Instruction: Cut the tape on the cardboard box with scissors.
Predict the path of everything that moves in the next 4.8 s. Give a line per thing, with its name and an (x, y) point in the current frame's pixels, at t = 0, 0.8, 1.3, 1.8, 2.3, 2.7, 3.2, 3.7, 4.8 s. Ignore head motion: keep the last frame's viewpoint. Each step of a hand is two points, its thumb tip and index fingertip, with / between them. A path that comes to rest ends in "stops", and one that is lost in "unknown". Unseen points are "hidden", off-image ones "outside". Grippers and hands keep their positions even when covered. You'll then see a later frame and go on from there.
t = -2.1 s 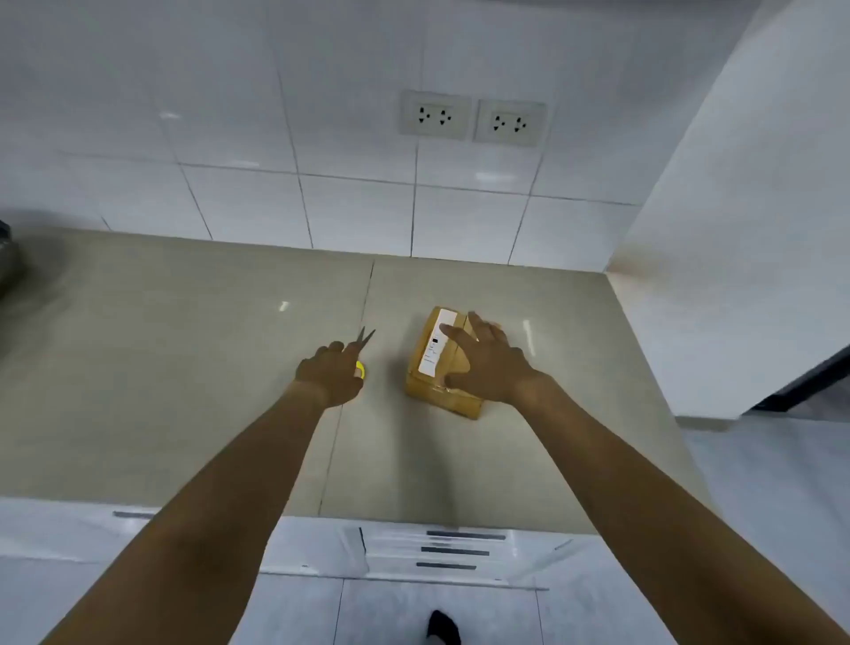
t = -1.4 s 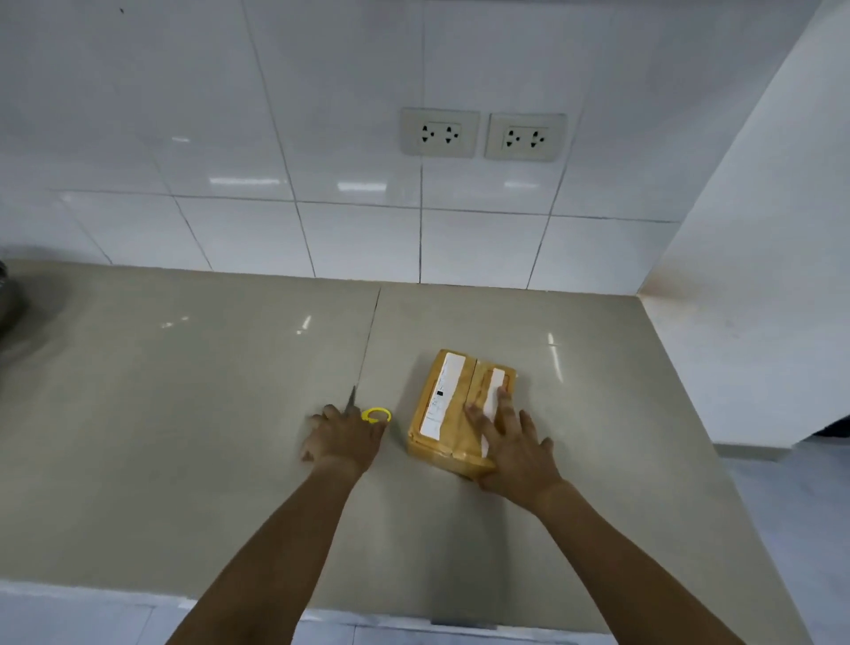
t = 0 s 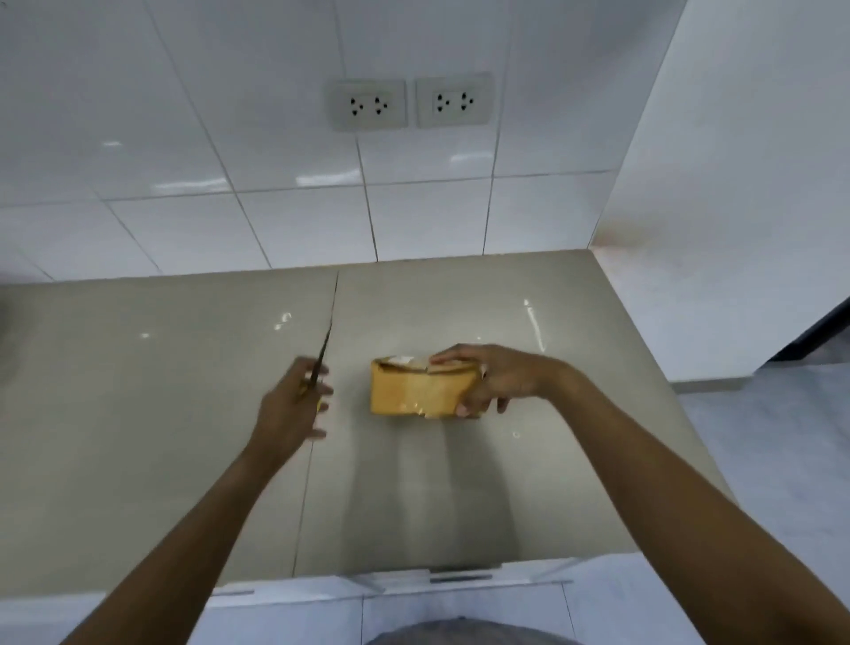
brown cardboard box: (425, 388) (449, 380) (431, 392) (430, 388) (427, 389) (425, 392) (430, 387) (429, 397) (439, 404)
yellow-handled scissors: (316, 372) (376, 385) (359, 397) (341, 386) (374, 379) (408, 365) (413, 355) (391, 365) (370, 433)
left hand: (318, 391)/(332, 376) (394, 369)/(381, 387) (384, 383)/(377, 396) (369, 368)/(360, 381) (395, 369)/(384, 379) (362, 367)/(375, 366) (377, 374)/(394, 354) (373, 365)/(425, 346) (356, 442)/(374, 415)
right hand: (463, 414)/(434, 363) (474, 391)/(448, 345) (470, 400)/(437, 353) (467, 400)/(438, 350) (462, 401)/(435, 349) (460, 404)/(432, 353) (449, 395)/(432, 345) (454, 401)/(431, 353) (438, 387)/(445, 364)

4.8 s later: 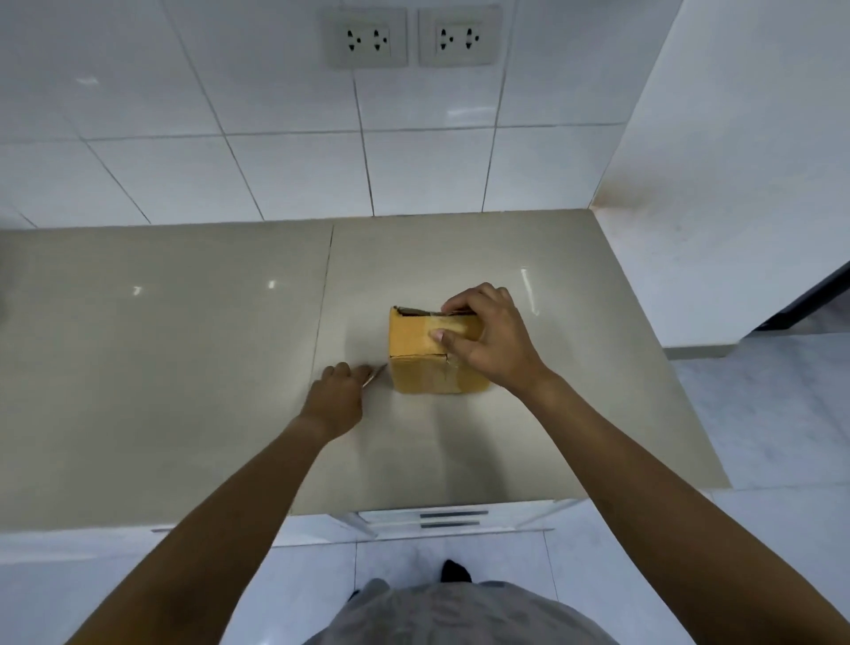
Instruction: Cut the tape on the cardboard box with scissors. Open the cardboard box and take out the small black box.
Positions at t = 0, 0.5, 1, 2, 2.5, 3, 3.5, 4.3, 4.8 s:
brown cardboard box: (436, 351) (437, 357) (441, 343) (440, 375) (452, 371) (453, 371) (455, 374) (459, 386) (439, 398)
yellow-handled scissors: (367, 382) (345, 397) stops
strip of clear tape: hidden hidden hidden (452, 351) (478, 313) (509, 278) (471, 319) (499, 318) (577, 275)
left hand: (352, 390)/(370, 365) (413, 328)/(425, 300) (429, 368)/(433, 297) (463, 413)/(399, 357) (481, 401)/(439, 355) (484, 400)/(438, 356) (478, 413)/(442, 351) (499, 414)/(466, 357) (484, 418)/(443, 372)
right hand: (435, 334)/(443, 312) (445, 342)/(453, 328) (462, 312)/(460, 317) (470, 333)/(469, 340) (511, 273)/(504, 279) (549, 227)/(547, 238) (466, 318)/(467, 313) (511, 308)/(519, 308) (580, 274)/(585, 270)

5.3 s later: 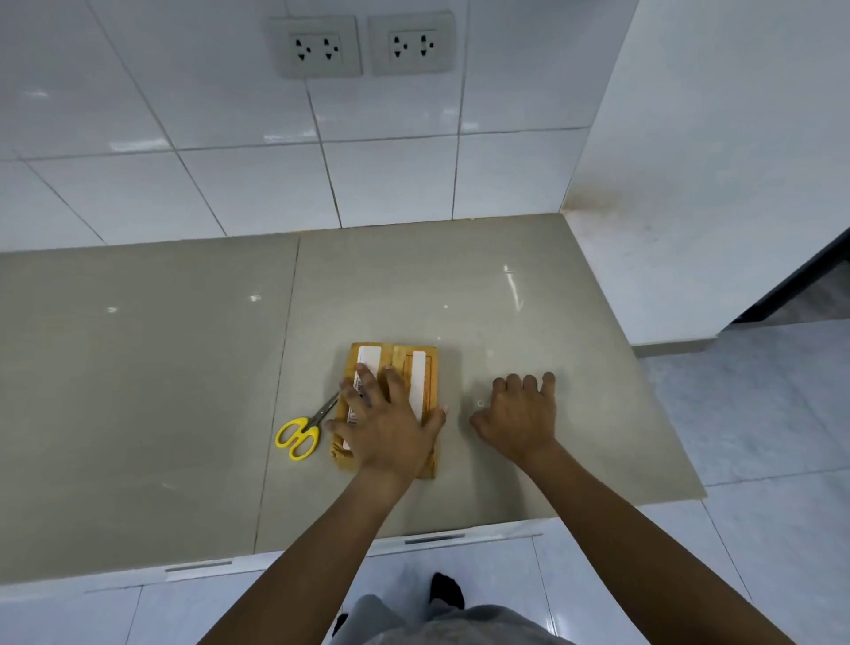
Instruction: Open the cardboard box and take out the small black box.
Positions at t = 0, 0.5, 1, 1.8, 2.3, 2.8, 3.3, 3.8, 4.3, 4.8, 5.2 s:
brown cardboard box: (389, 406) (398, 404) (405, 401) (409, 407) (405, 376) (414, 373) (425, 366) (427, 379) (422, 345) (418, 328) (422, 329)
small black box: hidden hidden hidden hidden hidden (441, 316) (441, 316) (441, 316) (441, 316) (453, 356) (436, 482)
strip of clear tape: (478, 403) (491, 390) stops
left hand: (442, 401)/(385, 366) (389, 406)/(381, 364) (402, 412)/(357, 368) (341, 419)/(349, 421) (357, 365)/(354, 382) (412, 379)/(367, 342) (422, 405)/(376, 328) (427, 409)/(389, 337) (425, 387)/(380, 322) (421, 375)/(372, 328) (390, 367)/(363, 347)
right hand: (491, 419)/(513, 419) (473, 459)/(484, 461) (401, 381)/(434, 354) (465, 379)/(457, 380) (429, 361)/(426, 354) (435, 417)/(436, 431) (429, 345)/(423, 324) (433, 299)/(441, 310) (447, 347)/(443, 315) (453, 368)/(450, 333) (461, 461)/(438, 431)

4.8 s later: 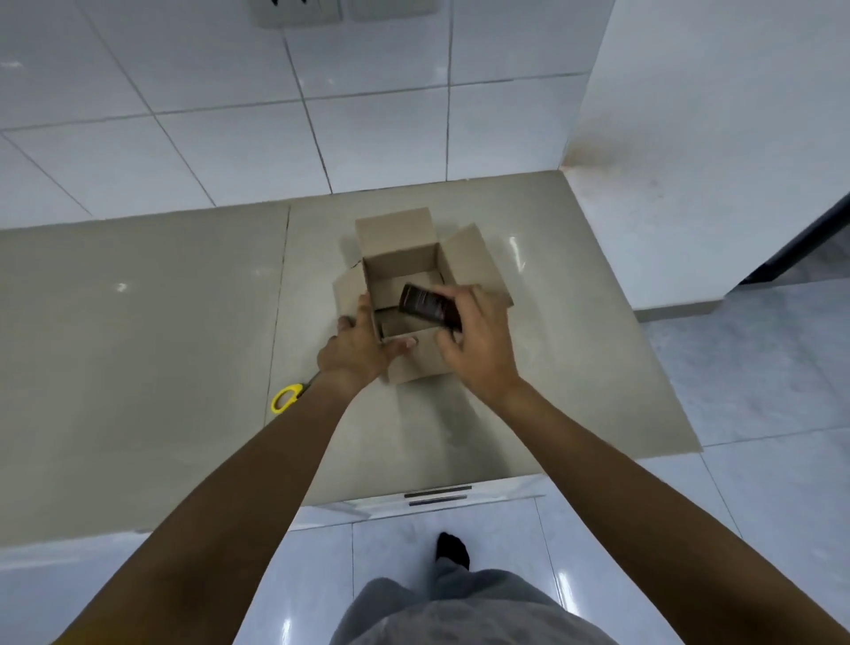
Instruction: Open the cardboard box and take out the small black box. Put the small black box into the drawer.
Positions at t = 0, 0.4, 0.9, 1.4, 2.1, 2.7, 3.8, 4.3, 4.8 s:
small black box: (430, 306) (421, 436) (420, 457) (431, 469) (434, 480) (448, 537) (475, 565) (475, 565) hidden
white drawer: (437, 492) (437, 492) (437, 492) (437, 484) (442, 513) (452, 592) (453, 607) (448, 539) (442, 491)
left hand: (414, 338)/(363, 292) (380, 329)/(354, 311) (385, 526)/(422, 524) (386, 499)/(427, 495) (385, 516)/(427, 525) (397, 595)/(438, 598) (373, 608)/(423, 582) (370, 549)/(412, 524) (380, 508)/(411, 485)
right hand: (443, 328)/(440, 293) (455, 421)/(431, 393) (451, 436)/(430, 407) (459, 440)/(430, 412) (457, 447)/(430, 422) (467, 524)/(458, 505) (438, 477)/(457, 438) (422, 467)/(461, 457) (420, 465)/(450, 440)

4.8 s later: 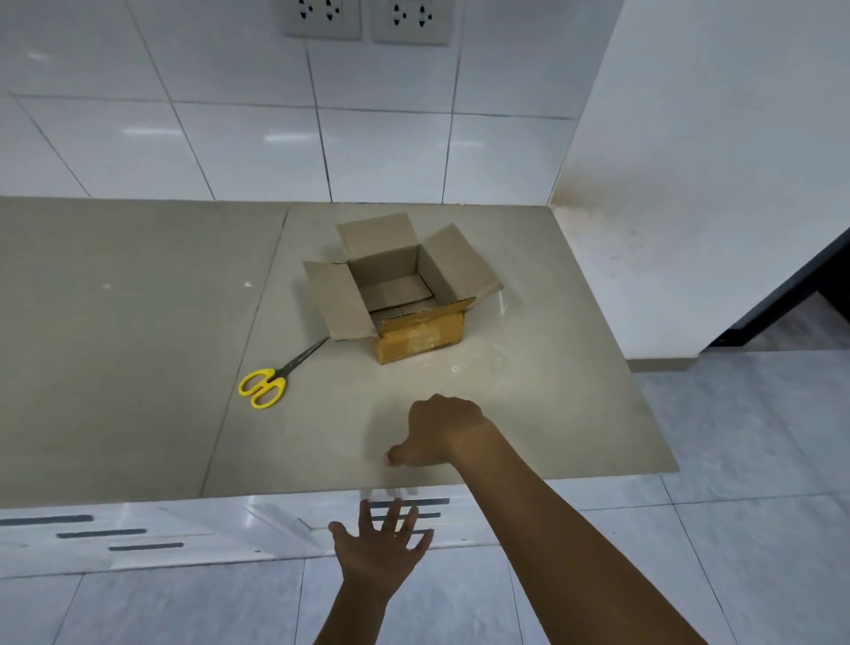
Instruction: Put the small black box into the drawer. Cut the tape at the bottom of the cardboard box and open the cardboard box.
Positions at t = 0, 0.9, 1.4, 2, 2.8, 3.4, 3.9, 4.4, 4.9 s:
brown cardboard box: (402, 293) (400, 294) (397, 260) (401, 302) (401, 315) (396, 312) (400, 315) (399, 319) (393, 313)
yellow-handled scissors: (279, 375) (302, 355) (251, 317) (321, 229) (362, 273) (347, 274) (370, 278) (373, 278) (331, 210)
strip of clear tape: hidden hidden hidden (410, 301) (417, 312) (410, 315) (412, 319) (412, 324) (402, 319)
left hand: (339, 514)/(375, 494) (296, 384)/(282, 366) (246, 310)/(256, 321) (334, 234)/(332, 240) (367, 271)/(340, 285) (353, 279)/(319, 285) (375, 280)/(346, 291) (371, 284)/(343, 294) (329, 235)/(308, 243)
right hand: (387, 454)/(422, 435) (463, 338)/(439, 303) (412, 271)/(418, 250) (400, 227)/(392, 244) (413, 238)/(406, 244) (413, 236)/(405, 243) (409, 236)/(407, 246) (411, 234)/(418, 254) (415, 227)/(422, 256)

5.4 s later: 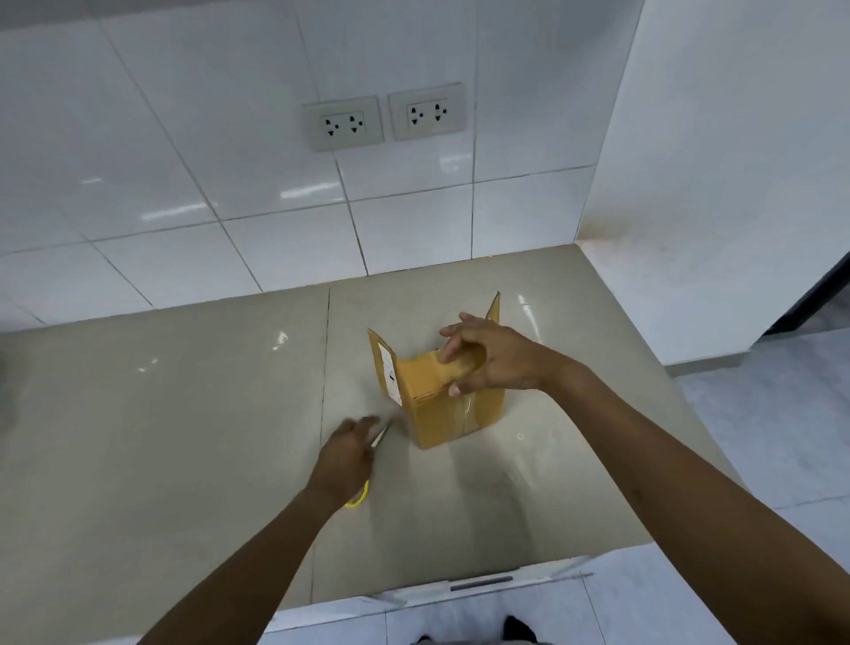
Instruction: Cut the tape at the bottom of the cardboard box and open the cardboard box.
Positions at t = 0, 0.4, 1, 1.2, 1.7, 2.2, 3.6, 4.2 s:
brown cardboard box: (448, 392) (453, 393) (436, 384) (419, 383) (362, 388) (354, 398) (376, 417) (367, 427)
yellow-handled scissors: (368, 460) (351, 477) (351, 477) (351, 477) (351, 477) (351, 477) (351, 477) hidden
strip of clear tape: (466, 410) (467, 400) (453, 339) (430, 327) (410, 309) (387, 297) hidden hidden
left hand: (363, 448)/(375, 416) (438, 389)/(435, 334) (387, 305)/(400, 318) (362, 310)/(373, 321) (289, 348)/(302, 367) (271, 375)/(284, 390) (302, 366)/(315, 378) (348, 373)/(303, 368)
right hand: (450, 396)/(442, 364) (456, 374)/(458, 366) (442, 284)/(448, 284) (425, 281)/(436, 281) (430, 270)/(436, 275) (406, 240)/(410, 245) (461, 344)/(475, 319) (372, 365)/(390, 343)

